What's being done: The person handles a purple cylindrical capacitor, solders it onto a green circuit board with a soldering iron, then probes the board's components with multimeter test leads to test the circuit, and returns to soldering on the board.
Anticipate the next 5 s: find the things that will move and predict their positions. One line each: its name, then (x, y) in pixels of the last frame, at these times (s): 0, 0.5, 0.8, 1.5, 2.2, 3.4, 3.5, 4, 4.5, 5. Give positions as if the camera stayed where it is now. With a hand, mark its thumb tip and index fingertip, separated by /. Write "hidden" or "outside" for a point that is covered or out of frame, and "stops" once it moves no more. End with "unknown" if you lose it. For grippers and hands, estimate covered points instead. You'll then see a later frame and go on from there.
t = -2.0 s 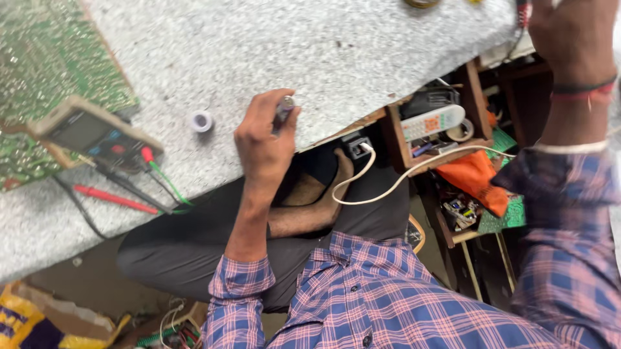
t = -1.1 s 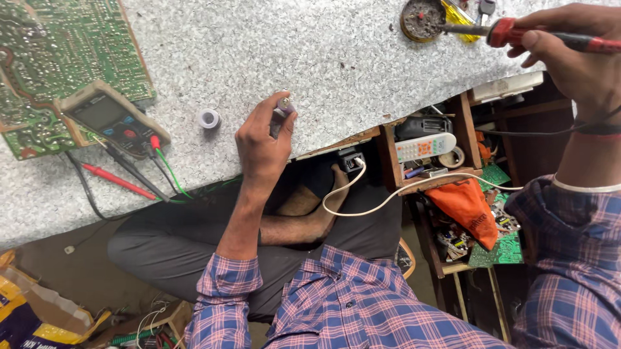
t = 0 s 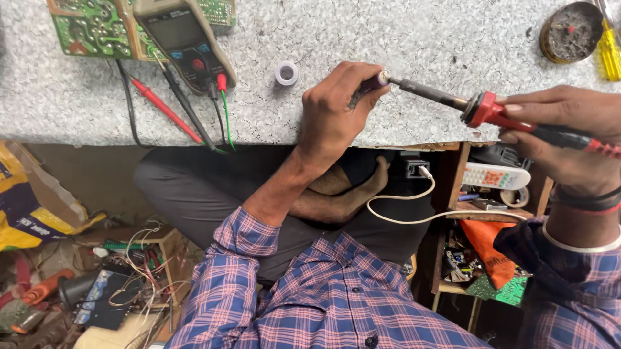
red-handled soldering iron: (485, 111) (481, 109) (476, 108) (478, 107) (480, 109) (477, 107) stops
right hand: (502, 134)/(503, 110) (497, 133)/(503, 107) (494, 129)/(499, 105) (496, 130)/(503, 105) (494, 131)/(499, 108) (490, 130)/(497, 107) stops

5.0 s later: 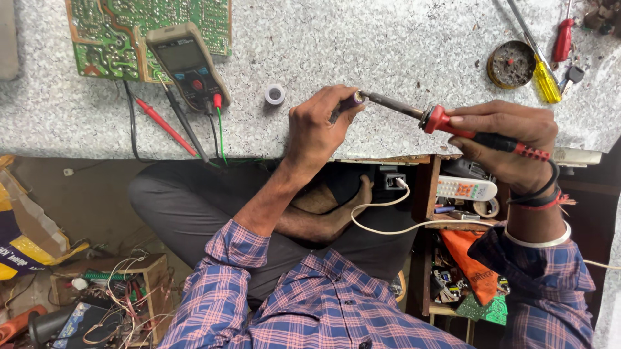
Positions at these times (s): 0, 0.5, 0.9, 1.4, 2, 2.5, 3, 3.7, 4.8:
purple cylindrical capacitor: (349, 102) (350, 102) (349, 102) (349, 102) (340, 95) (331, 88) (332, 82) (343, 82) (352, 86)
red-handled soldering iron: (438, 119) (434, 120) (434, 121) (435, 124) (605, 108) (617, 82) outside (449, 107) (435, 111)
left hand: (362, 108)/(356, 91) (362, 107)/(356, 91) (361, 108)/(354, 89) (361, 108)/(354, 90) (349, 100)/(346, 75) (339, 93)/(328, 57) (336, 87)/(311, 43) (351, 90)/(348, 69) (354, 95)/(354, 70)
right hand: (453, 139)/(454, 118) (452, 142)/(452, 120) (451, 143)/(451, 123) (453, 145)/(452, 124) (602, 124)/outside (606, 98)/outside (612, 113)/outside (467, 119)/(462, 109) (448, 128)/(449, 117)

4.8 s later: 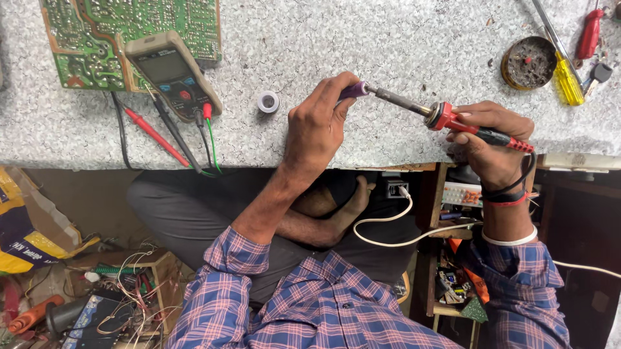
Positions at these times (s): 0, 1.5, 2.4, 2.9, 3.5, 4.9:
purple cylindrical capacitor: (352, 91) (351, 90) (340, 81) (333, 105) (525, 50) hidden
red-handled soldering iron: (443, 116) (443, 113) (533, 94) outside outside outside
gray digital multimeter: (175, 78) (175, 78) (175, 78) (175, 78) (175, 78) (206, 55)
left hand: (355, 100)/(354, 75) (355, 98)/(355, 75) (347, 90)/(341, 67) (342, 100)/(339, 92) (580, 27)/(574, 7) (209, 70)/(156, 32)
right hand: (457, 134)/(459, 122) (457, 132)/(460, 114) (546, 107)/(551, 92) outside outside (233, 106)/(223, 66)

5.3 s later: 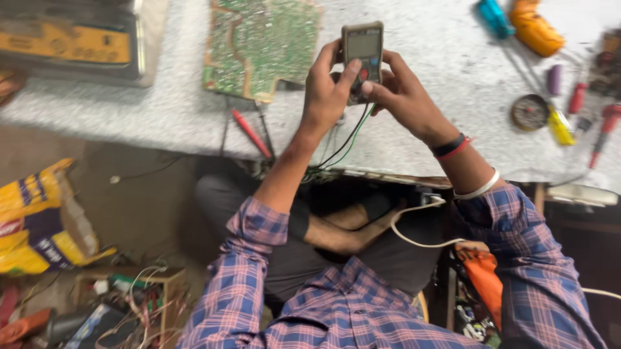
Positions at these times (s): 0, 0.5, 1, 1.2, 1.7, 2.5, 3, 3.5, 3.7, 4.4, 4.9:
gray digital multimeter: (362, 62) (432, 45) (406, 71) (405, 74) (412, 72) (403, 77) (418, 70) (449, 52) (452, 49) (471, 39) (474, 50)
large green circuit board: (262, 41) (262, 41) (262, 41) (262, 41) (262, 41) (262, 41) (262, 41) (262, 45) (267, 54) (410, 56) (403, 72)
left hand: (358, 59)/(350, 36) (427, 42)/(422, 10) (399, 60)/(391, 41) (401, 62)/(398, 40) (413, 51)/(400, 51) (410, 67)/(397, 61) (422, 56)/(403, 28) (228, 35)/(196, 27) (234, 44)/(210, 41) (364, 61)/(344, 52) (374, 97)/(347, 77)
right hand: (365, 88)/(369, 55) (419, 86)/(413, 65) (412, 73)/(410, 61) (410, 77)/(403, 67) (420, 74)/(412, 60) (408, 89)/(398, 85) (418, 86)/(411, 59) (454, 65)/(446, 52) (455, 64)/(451, 56) (469, 59)/(456, 47) (480, 56)/(472, 48)

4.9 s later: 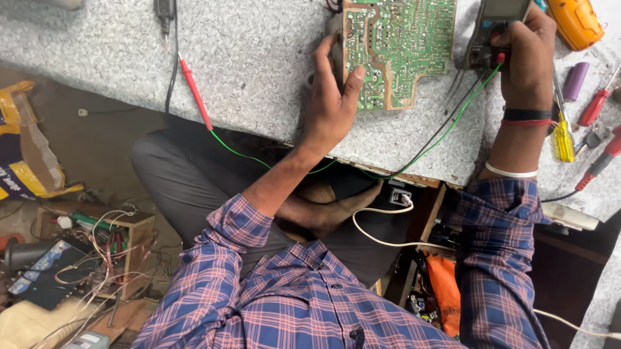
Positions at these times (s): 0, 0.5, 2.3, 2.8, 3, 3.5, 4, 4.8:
gray digital multimeter: (496, 27) (513, 19) (517, 38) (526, 30) (537, 23) stops
large green circuit board: (396, 44) (423, 25) stops
red test probe with green lead: (196, 94) (196, 94) hidden (349, 23) (355, 21) (375, 24) (352, 2) outside
black test probe: hidden hidden hidden outside outside (503, 17) (532, 36) (524, 66)
left hand: (362, 69)/(335, 36) (328, 53)/(318, 39) unknown
right hand: (502, 36)/(496, 25) (520, 26)/(518, 8) (521, 28)/(512, 24) outside/(572, 0) outside (412, 65)/(426, 41) (489, 20)/(490, 10) (512, 51)/(500, 45)

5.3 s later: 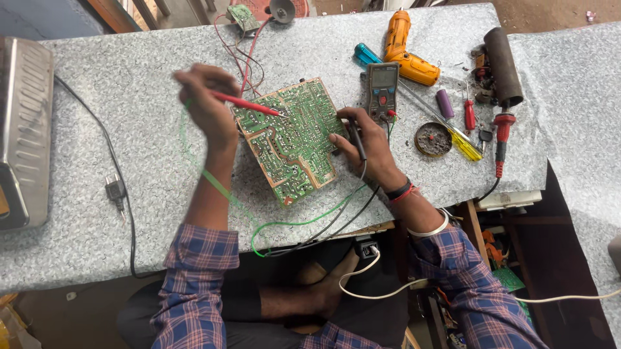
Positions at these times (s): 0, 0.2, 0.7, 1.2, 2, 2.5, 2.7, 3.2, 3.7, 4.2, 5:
large green circuit board: (289, 138) (292, 141) (286, 148) (301, 158) stops
red test probe with green lead: (247, 105) (265, 107) (277, 121) (287, 127) (286, 120) (293, 134) (298, 132) (295, 117) (287, 108) (288, 109) (272, 107)
black test probe: (357, 139) (359, 143) (361, 157) (382, 144) (360, 160) (357, 162) (358, 164) (365, 157) (379, 137) (376, 143) (355, 120)
left hand: (173, 77)/(223, 81) (224, 63)/(246, 83) (282, 101)/(278, 97) (295, 124)/(292, 108) (292, 128)/(289, 117) (293, 139)/(294, 128) (297, 136)/(298, 125) (295, 117)/(295, 112) (284, 101)/(290, 104) (287, 102)/(290, 104) (296, 110)/(298, 96)
right hand: (331, 136)/(341, 114) (329, 145)/(339, 124) (333, 153)/(338, 144) (354, 131)/(339, 127) (330, 152)/(327, 139) (327, 153)/(327, 139) (328, 154)/(329, 140) (336, 145)/(333, 131) (347, 134)/(344, 131) (341, 142)/(339, 137) (330, 120)/(329, 116)

